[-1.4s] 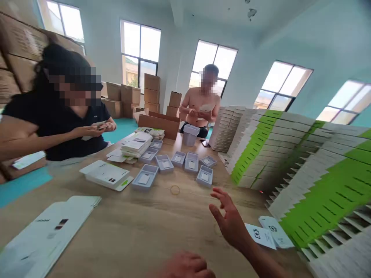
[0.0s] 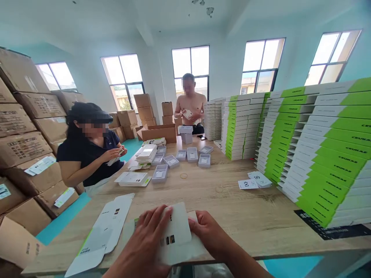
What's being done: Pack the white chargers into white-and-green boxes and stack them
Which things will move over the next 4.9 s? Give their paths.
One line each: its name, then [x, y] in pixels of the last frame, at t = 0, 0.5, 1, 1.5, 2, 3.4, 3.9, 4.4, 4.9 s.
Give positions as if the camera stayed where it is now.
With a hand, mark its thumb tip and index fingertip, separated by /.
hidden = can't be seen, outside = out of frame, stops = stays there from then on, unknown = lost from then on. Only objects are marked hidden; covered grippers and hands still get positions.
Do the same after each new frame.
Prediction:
white-and-green box: [173, 232] [192, 227] [199, 233] [204, 223] [201, 225] [201, 238] [194, 235] [193, 235] [193, 239]
left hand: [163, 263]/[172, 209] [185, 219]/[185, 219] [183, 207]/[192, 212] [192, 245]/[200, 200] [191, 240]/[211, 224] [188, 242]/[199, 248] [189, 239]/[210, 230] [185, 246]/[192, 237] [185, 249]/[190, 239]
right hand: [184, 218]/[179, 230] [201, 219]/[195, 223] [209, 211]/[201, 221] [222, 202]/[201, 208] [200, 219]/[202, 231] [211, 230]/[216, 245] [210, 240]/[204, 239] [207, 231]/[208, 226] [208, 234]/[207, 236]

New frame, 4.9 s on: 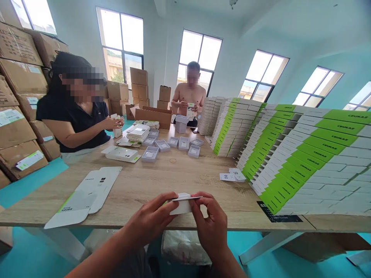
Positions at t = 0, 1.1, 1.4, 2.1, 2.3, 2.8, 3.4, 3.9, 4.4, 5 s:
white-and-green box: [183, 204] [173, 168] [174, 170] [167, 165] [169, 166] [179, 176] [192, 196] [192, 195] [190, 210] [191, 210]
small white instruction card: [227, 177] [214, 171] [185, 176] hidden hidden hidden hidden hidden hidden hidden
plastic tray with white charger: [194, 151] [194, 151] [194, 151] [195, 159] [195, 164] [198, 189] [201, 200] [192, 193] hidden hidden
left hand: [172, 213]/[179, 205] [165, 171]/[165, 163] [164, 170]/[167, 162] [162, 170]/[162, 157] [161, 169]/[165, 160] [165, 173]/[174, 167] [176, 197]/[184, 187] [184, 203]/[183, 190] [178, 215]/[182, 202] [182, 209]/[180, 211]
right hand: [194, 204]/[193, 205] [216, 171]/[213, 175] [181, 169]/[179, 175] [197, 165]/[191, 153] [199, 173]/[193, 160] [202, 202]/[200, 175] [213, 225]/[228, 182] [205, 209]/[209, 194] [201, 216]/[197, 207] [199, 212]/[198, 211]

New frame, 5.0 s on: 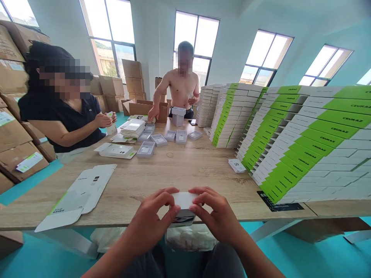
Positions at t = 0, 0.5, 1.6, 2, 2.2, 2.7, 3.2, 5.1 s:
white-and-green box: [184, 207] [183, 207] [212, 148] [217, 168] [212, 152] [235, 162] stops
white-and-green box: [79, 195] [79, 195] [79, 195] [79, 195] [79, 195] [79, 195] [79, 195] [86, 194]
stack of white instruction cards: [237, 165] [237, 165] [237, 165] [237, 165] [237, 165] [232, 162] [208, 162] [205, 155]
left hand: [175, 207]/[173, 208] [176, 199]/[180, 196] [184, 182]/[191, 177] [187, 186]/[192, 182] [186, 185]/[192, 182] [187, 185]/[193, 183] [187, 184]/[194, 183] [90, 189]/[85, 184]
right hand: [193, 208]/[193, 207] [193, 200]/[191, 200] [217, 159]/[219, 150] [221, 175]/[225, 170] [213, 158]/[217, 156] [227, 164]/[234, 157] [207, 165]/[208, 157] [199, 153]/[210, 146]

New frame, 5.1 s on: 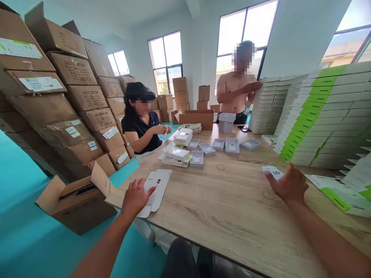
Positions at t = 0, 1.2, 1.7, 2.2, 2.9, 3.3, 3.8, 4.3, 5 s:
white-and-green box: [152, 189] [212, 231] [220, 228] [229, 226] [264, 228] [262, 229] [264, 241] [259, 222] [255, 231]
left hand: [157, 188]/[153, 183] [203, 238]/[215, 213] unknown

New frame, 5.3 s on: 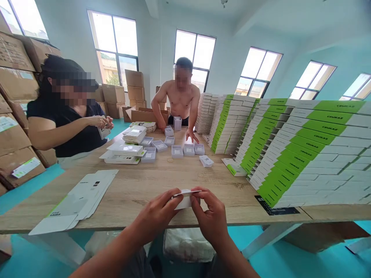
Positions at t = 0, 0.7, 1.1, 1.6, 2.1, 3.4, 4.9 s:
white-and-green box: [185, 198] [184, 194] [176, 193] [168, 178] [175, 172] [168, 167] [184, 212]
small white instruction card: hidden hidden hidden [205, 161] [177, 164] hidden hidden
left hand: [178, 207]/[184, 199] [177, 188]/[177, 174] [179, 183]/[183, 173] [170, 169]/[169, 162] [166, 168]/[166, 161] [159, 162]/[157, 154] [168, 206]/[174, 201]
right hand: [195, 198]/[192, 200] [198, 190]/[194, 180] [202, 170]/[199, 169] [209, 165]/[206, 164] [185, 167]/[178, 163] [181, 156]/[178, 145] [198, 208]/[193, 202]

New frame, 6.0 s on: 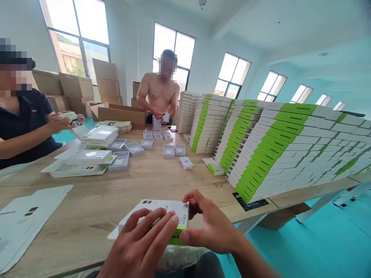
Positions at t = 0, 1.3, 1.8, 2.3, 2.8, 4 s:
white-and-green box: [159, 220] [216, 164] stops
white-and-green box: [29, 220] outside [73, 223] [121, 233] [128, 239] [167, 213]
left hand: [168, 237]/[177, 221] [93, 198]/[94, 190] [60, 214]/[57, 198] outside/[110, 207] [127, 232]/[137, 221] [152, 240]/[169, 198]

